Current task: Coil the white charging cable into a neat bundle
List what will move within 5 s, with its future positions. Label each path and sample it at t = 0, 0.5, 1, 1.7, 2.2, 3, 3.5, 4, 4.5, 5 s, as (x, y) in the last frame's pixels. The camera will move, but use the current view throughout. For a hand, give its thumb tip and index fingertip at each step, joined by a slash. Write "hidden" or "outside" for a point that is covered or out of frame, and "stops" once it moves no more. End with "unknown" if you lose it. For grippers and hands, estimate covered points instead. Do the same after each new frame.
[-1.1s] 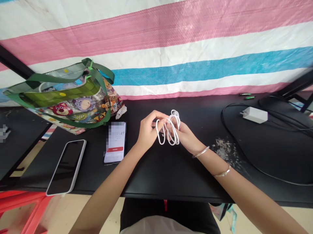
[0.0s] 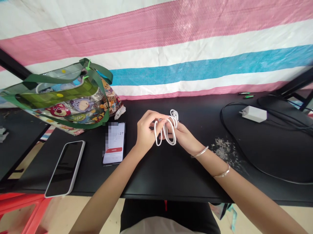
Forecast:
white charging cable: (166, 131) (167, 133) (166, 132) (165, 131) (165, 132) (166, 135) (166, 134) (168, 130) (168, 129) (176, 123)
left hand: (165, 118)/(167, 120) (166, 120)/(169, 121) (166, 120)/(169, 121) (166, 119)/(167, 122) (165, 119)/(167, 123) (165, 123)/(174, 123) (164, 121)/(174, 120) (163, 123)/(176, 119) (162, 124)/(176, 124) (166, 122)/(174, 118)
right hand: (166, 123)/(157, 126) (161, 130)/(160, 133) (161, 128)/(154, 124) (157, 137)/(156, 125) (156, 135)/(158, 129) (159, 134)/(160, 137) (163, 126)/(163, 135) (154, 141)/(157, 125) (160, 138)/(157, 130) (169, 129)/(170, 124)

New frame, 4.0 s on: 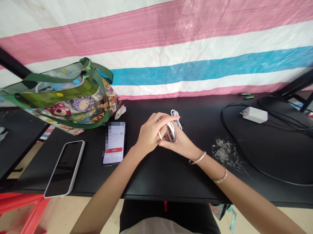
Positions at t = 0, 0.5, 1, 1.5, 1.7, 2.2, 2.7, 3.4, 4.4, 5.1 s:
white charging cable: (169, 131) (169, 129) (177, 124) (172, 129) (173, 128) (174, 129) (174, 131) (173, 131) (171, 126) (171, 126)
left hand: (164, 123)/(177, 120) (162, 124)/(177, 124) (167, 122)/(175, 118) (168, 122)/(173, 123) (166, 121)/(173, 123) (169, 122)/(173, 124) (166, 122)/(176, 122) (166, 121)/(172, 126) (175, 126)/(172, 121) (174, 128)/(172, 124)
right hand: (155, 141)/(158, 126) (160, 139)/(158, 130) (170, 129)/(171, 124) (167, 135)/(169, 130) (169, 133)/(169, 129) (168, 131)/(167, 128) (165, 132)/(165, 128) (165, 135)/(167, 133) (170, 128)/(166, 123) (171, 127)/(165, 120)

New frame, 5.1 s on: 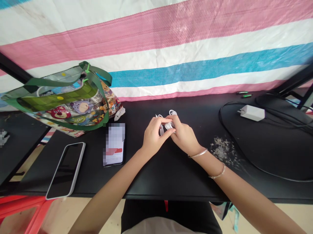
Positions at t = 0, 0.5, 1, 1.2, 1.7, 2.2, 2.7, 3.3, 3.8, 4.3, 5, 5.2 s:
left hand: (172, 127)/(170, 124) (171, 127)/(170, 124) (166, 121)/(163, 117) (165, 120)/(163, 116) (168, 121)/(164, 118) (167, 122)/(165, 117) (163, 123)/(165, 117) (160, 124)/(167, 119) (161, 122)/(167, 122) (152, 116)/(158, 119) (160, 117)/(163, 120) (159, 116)/(161, 122)
right hand: (170, 127)/(164, 120) (167, 129)/(163, 121) (163, 129)/(163, 120) (163, 129)/(163, 119) (166, 134)/(162, 121) (166, 130)/(163, 119) (168, 130)/(161, 121) (167, 127)/(165, 125) (168, 129)/(166, 126) (163, 126)/(164, 125) (171, 117)/(171, 122) (170, 118)/(170, 123)

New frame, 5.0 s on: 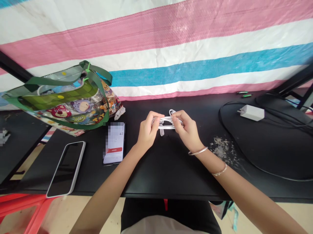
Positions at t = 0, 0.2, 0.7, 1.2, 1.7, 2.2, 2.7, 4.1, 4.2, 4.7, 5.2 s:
white charging cable: (167, 123) (166, 124) (167, 124) (163, 121) (156, 116) (161, 117) (165, 121) (169, 127) (169, 127) (168, 125) (164, 122)
left hand: (160, 117)/(163, 119) (159, 115)/(161, 121) (159, 116)/(163, 121) (151, 112)/(155, 119) (144, 108)/(148, 116) (149, 109)/(152, 117) (154, 110)/(158, 116) (159, 114)/(166, 121) (159, 113)/(167, 121) (157, 113)/(164, 121) (152, 111)/(159, 119)
right hand: (171, 117)/(171, 121) (170, 117)/(170, 122) (171, 118)/(170, 120) (176, 112)/(171, 119) (168, 145)/(165, 144) (167, 143)/(166, 145) (166, 127)/(167, 129) (166, 128)/(169, 123) (166, 127)/(167, 123) (163, 125)/(167, 124) (159, 128)/(164, 122)

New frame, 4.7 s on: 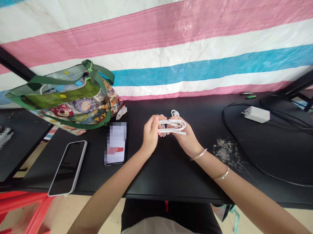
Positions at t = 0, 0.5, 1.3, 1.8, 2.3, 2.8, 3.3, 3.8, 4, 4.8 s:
left hand: (159, 114)/(166, 121) (155, 112)/(161, 120) (157, 113)/(163, 122) (158, 115)/(164, 121) (159, 118)/(164, 119) (161, 119)/(165, 120) (161, 119)/(165, 122) (166, 120)/(171, 122) (168, 121)/(174, 119) (168, 122)/(173, 118)
right hand: (165, 126)/(169, 124) (162, 129)/(167, 123) (162, 132)/(168, 125) (162, 132)/(166, 120) (163, 133)/(164, 119) (164, 131)/(165, 122) (164, 131)/(167, 124) (166, 129)/(168, 123) (167, 128)/(168, 123) (167, 127)/(169, 122)

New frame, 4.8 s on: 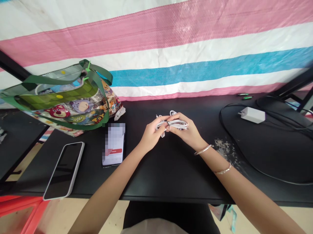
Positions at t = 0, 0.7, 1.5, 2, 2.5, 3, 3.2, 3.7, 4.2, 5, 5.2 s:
white charging cable: (172, 125) (172, 125) (170, 122) (168, 119) (168, 119) (168, 120) (168, 120) (165, 121) (168, 123) (171, 124) (172, 124)
left hand: (167, 123)/(172, 119) (168, 124)/(172, 125) (166, 121)/(169, 121) (162, 118)/(166, 117) (164, 118)/(167, 118) (165, 118)/(167, 118) (164, 118)/(167, 118) (162, 120)/(168, 118) (164, 123)/(171, 120) stops
right hand: (166, 128)/(168, 123) (164, 127)/(168, 125) (169, 126)/(169, 117) (187, 112)/(166, 115) (178, 116)/(171, 117) (177, 117)/(174, 118) (176, 117)/(173, 119) (165, 126)/(165, 125) (166, 122)/(167, 124) (171, 120)/(171, 122) (172, 120)/(172, 123)

